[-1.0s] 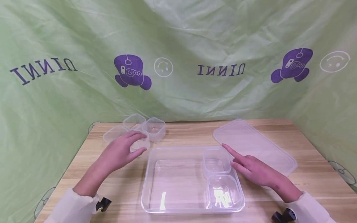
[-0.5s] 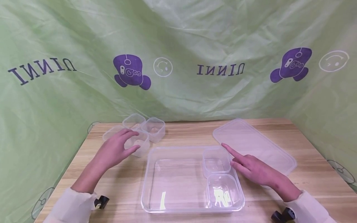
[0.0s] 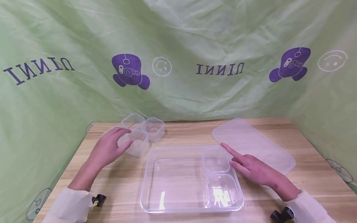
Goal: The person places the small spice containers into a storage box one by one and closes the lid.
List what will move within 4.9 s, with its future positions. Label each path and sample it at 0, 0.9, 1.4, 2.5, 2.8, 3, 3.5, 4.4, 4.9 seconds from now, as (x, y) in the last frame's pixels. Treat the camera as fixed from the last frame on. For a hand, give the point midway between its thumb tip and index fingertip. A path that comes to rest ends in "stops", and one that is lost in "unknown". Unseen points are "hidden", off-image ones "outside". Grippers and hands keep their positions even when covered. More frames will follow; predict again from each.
left hand: (130, 137) (119, 135) (116, 136) (113, 140) (112, 141) (112, 141) (112, 146) (112, 145) (110, 143)

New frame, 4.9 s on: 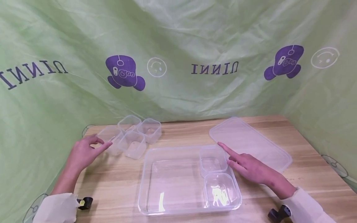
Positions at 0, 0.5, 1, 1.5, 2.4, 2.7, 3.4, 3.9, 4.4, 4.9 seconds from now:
small clear plastic container: (111, 138) (109, 134) (108, 129) (117, 126) (140, 132) (148, 137) (164, 149) (172, 153) (178, 156) (183, 157)
left hand: (106, 145) (103, 142) (103, 137) (112, 137) (134, 146) (140, 149) (155, 161) (164, 165) (169, 166) (173, 166)

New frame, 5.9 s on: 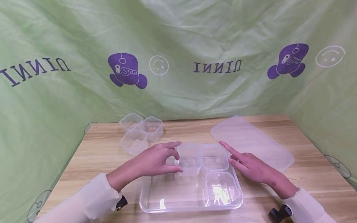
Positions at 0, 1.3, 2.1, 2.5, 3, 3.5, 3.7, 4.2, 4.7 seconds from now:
left hand: (179, 167) (181, 167) (181, 168) (182, 167) (184, 160) (174, 147) (168, 143) (149, 142) (139, 142)

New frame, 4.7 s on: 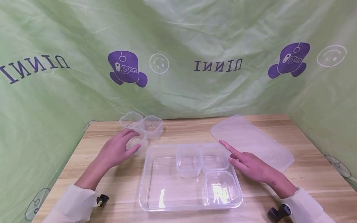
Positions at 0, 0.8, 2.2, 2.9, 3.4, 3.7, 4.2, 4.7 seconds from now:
left hand: (139, 141) (134, 143) (128, 146) (125, 150) stops

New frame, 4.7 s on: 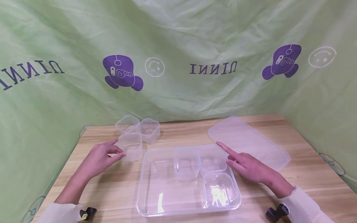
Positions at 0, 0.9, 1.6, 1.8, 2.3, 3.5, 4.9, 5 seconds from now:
small clear plastic container: (131, 147) (132, 140) (134, 138) (135, 139) (148, 149) (169, 176) (180, 188) (180, 188)
left hand: (123, 156) (125, 153) (126, 152) (127, 153) (139, 164) (160, 191) (166, 198) (165, 198)

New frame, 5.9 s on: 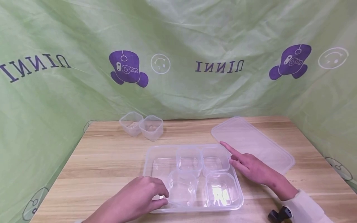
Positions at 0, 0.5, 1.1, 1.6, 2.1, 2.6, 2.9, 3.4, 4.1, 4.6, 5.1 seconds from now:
small clear plastic container: (184, 187) (185, 189) (189, 190) (192, 189) stops
left hand: (167, 203) (168, 205) (171, 205) (173, 204) (174, 203) (171, 196) (168, 189) (151, 157) (130, 137) (126, 133) (128, 131)

